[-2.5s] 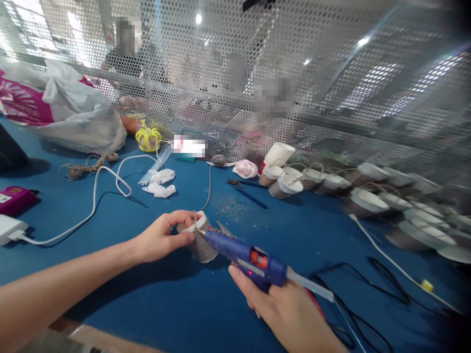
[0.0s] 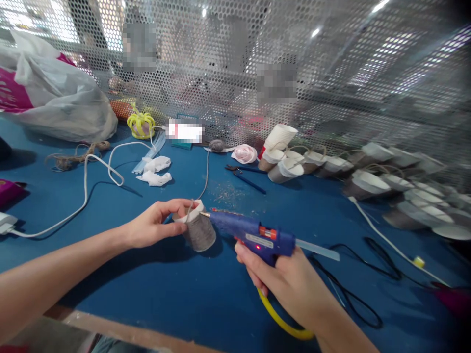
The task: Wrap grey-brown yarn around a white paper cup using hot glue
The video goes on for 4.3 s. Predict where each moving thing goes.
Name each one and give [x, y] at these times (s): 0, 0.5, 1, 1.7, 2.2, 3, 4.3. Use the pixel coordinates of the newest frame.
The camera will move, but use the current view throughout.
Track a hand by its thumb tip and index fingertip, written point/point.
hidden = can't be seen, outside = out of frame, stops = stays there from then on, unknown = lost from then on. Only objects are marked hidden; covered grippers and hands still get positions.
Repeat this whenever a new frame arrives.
yarn-wrapped paper cup: [198, 227] [195, 227] [197, 227] [197, 233] [200, 239] [199, 248] [202, 259]
blue hot glue gun: [258, 236] [246, 248] [255, 226] [263, 197] [263, 202] [263, 214] [263, 214]
grey-brown yarn strand: [207, 179] [207, 179] [207, 179] [207, 179] [207, 179] [234, 186] [215, 192]
left hand: [190, 225]/[182, 228] [190, 224]/[182, 226] [190, 226]/[180, 228] [188, 234]/[181, 235] [188, 246]/[186, 251] [196, 237]/[189, 239] [187, 248]/[183, 251]
right hand: [237, 244]/[250, 273] [226, 260]/[243, 289] [236, 236]/[243, 254] [251, 200]/[254, 211] [225, 194]/[225, 211] [246, 202]/[242, 206] [214, 216]/[219, 234]

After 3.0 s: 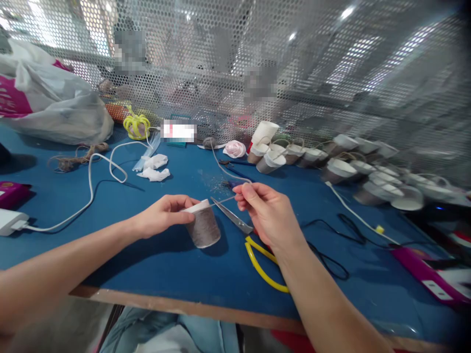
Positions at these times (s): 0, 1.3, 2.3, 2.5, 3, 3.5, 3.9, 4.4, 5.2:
yarn-wrapped paper cup: [202, 225] [205, 234] [210, 227] [210, 224] [207, 223] [207, 221] [214, 246] [219, 250] [205, 219]
blue hot glue gun: [237, 184] [237, 184] [237, 184] [237, 184] [237, 184] [237, 184] [237, 184] [237, 184] [250, 188]
grey-brown yarn strand: [228, 174] [212, 180] [211, 179] [212, 178] [213, 179] [214, 177] [222, 194] [184, 171] [184, 171]
left hand: [199, 216]/[193, 219] [194, 222]/[191, 225] [197, 224]/[193, 227] [198, 231]/[201, 226] [205, 222]/[203, 224] [200, 221]/[199, 225] [206, 243]/[200, 246] [204, 246]/[197, 245] [195, 218]/[191, 221]
right hand: [239, 184]/[235, 189] [213, 201]/[218, 215] [217, 196]/[214, 210] [221, 194]/[220, 209] [216, 198]/[215, 207] [214, 198]/[214, 204] [223, 167]/[222, 175] [197, 181]/[201, 190] [253, 195]/[253, 192]

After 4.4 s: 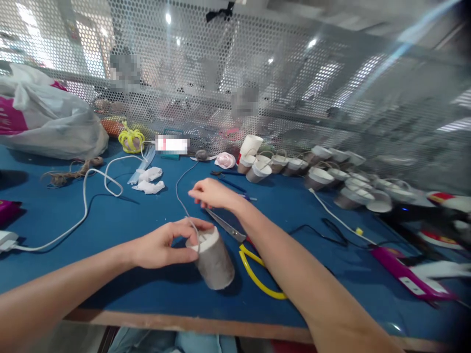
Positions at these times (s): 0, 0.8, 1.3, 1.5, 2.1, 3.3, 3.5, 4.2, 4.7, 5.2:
yarn-wrapped paper cup: [213, 259] [199, 229] [197, 221] [195, 216] stops
blue hot glue gun: [240, 197] [240, 197] [245, 213] [245, 225] [231, 230] [234, 227] [238, 223] [233, 225] [238, 216] [232, 225]
left hand: [199, 255]/[192, 255] [190, 228]/[186, 232] [189, 219]/[187, 223] [187, 216]/[186, 219] [188, 217]/[186, 220] [187, 218]/[184, 222] stops
right hand: [191, 192]/[194, 200] [243, 204]/[244, 201] [233, 226]/[230, 231] [233, 240]/[233, 237] [225, 237]/[223, 239] [226, 232]/[225, 236] [227, 235]/[228, 236] [226, 231]/[223, 235] [226, 227]/[230, 236] [224, 232]/[221, 232]

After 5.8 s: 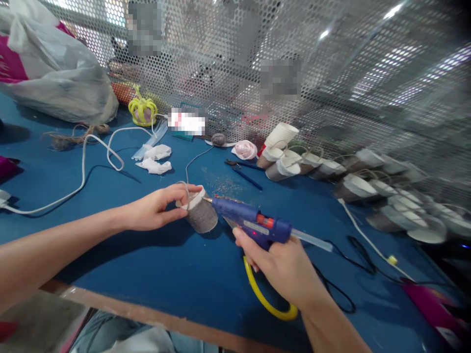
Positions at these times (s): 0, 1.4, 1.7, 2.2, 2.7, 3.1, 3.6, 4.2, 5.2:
yarn-wrapped paper cup: [200, 212] [200, 211] [198, 211] [200, 211] [201, 213] [200, 216] [202, 223] [200, 225] [200, 241]
blue hot glue gun: [255, 222] [252, 227] [240, 238] [254, 219] [255, 201] [253, 195] [255, 198] [259, 204] [259, 204]
grey-brown yarn strand: [186, 168] [186, 168] [186, 168] [186, 168] [186, 168] [186, 168] [186, 168] [185, 181] [205, 197]
left hand: [188, 210]/[183, 213] [188, 210]/[183, 214] [188, 209]/[183, 212] [187, 211]/[183, 213] [188, 211]/[182, 215] [187, 216]/[182, 221] [190, 224]/[188, 225] [191, 222]/[188, 224] [190, 229]/[188, 233]
right hand: [236, 231]/[240, 247] [233, 235]/[235, 240] [227, 238]/[220, 241] [235, 226]/[241, 247] [239, 210]/[240, 217] [247, 197]/[248, 208] [200, 202]/[205, 204] [200, 198]/[201, 209] [228, 219]/[226, 229]

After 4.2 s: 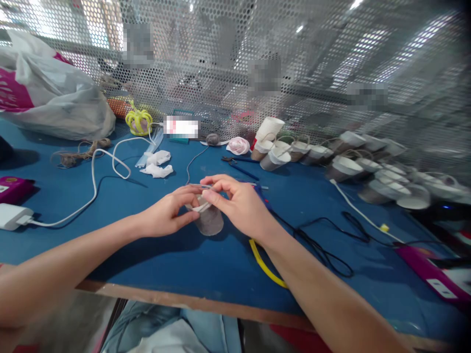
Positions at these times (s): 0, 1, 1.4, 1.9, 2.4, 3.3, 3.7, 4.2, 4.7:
yarn-wrapped paper cup: [208, 216] [210, 230] [210, 231] [206, 231] [204, 230] [200, 230] stops
grey-brown yarn strand: [189, 180] [210, 191] [207, 189] [206, 186] [206, 186] [207, 184] stops
left hand: [200, 214]/[198, 217] [200, 220]/[199, 224] [200, 220]/[198, 224] [197, 220]/[195, 225] [195, 224]/[194, 221] [203, 223]/[194, 225] [200, 222]/[191, 224] [207, 226]/[200, 226] [203, 225]/[197, 224]
right hand: [205, 192]/[207, 201] [232, 207]/[231, 216] [229, 206]/[231, 214] [224, 209]/[232, 216] [221, 211]/[227, 217] [219, 215]/[228, 221] [217, 215]/[225, 221] stops

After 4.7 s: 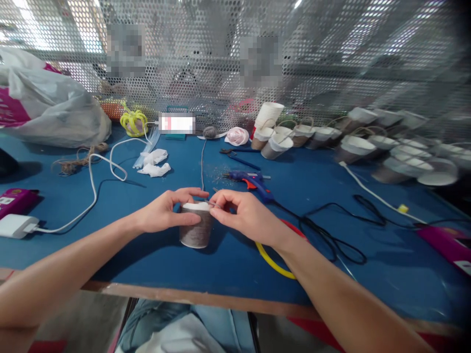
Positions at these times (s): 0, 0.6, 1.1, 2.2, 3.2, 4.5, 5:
yarn-wrapped paper cup: [196, 226] [195, 227] [203, 222] [202, 221] [199, 199] stops
blue hot glue gun: [253, 182] [253, 182] [253, 182] [253, 181] [251, 198] [244, 205] [248, 202]
grey-brown yarn strand: [202, 176] [205, 175] [207, 171] [194, 159] stops
left hand: [199, 220]/[194, 220] [201, 216]/[200, 217] [207, 212]/[202, 215] [203, 214]/[197, 217] [198, 192]/[193, 197] stops
right hand: [212, 211]/[220, 215] [211, 212]/[219, 217] [217, 197]/[220, 199] [257, 166]/[260, 169] [238, 209]/[241, 221] [233, 215]/[236, 225] [235, 213]/[241, 229]

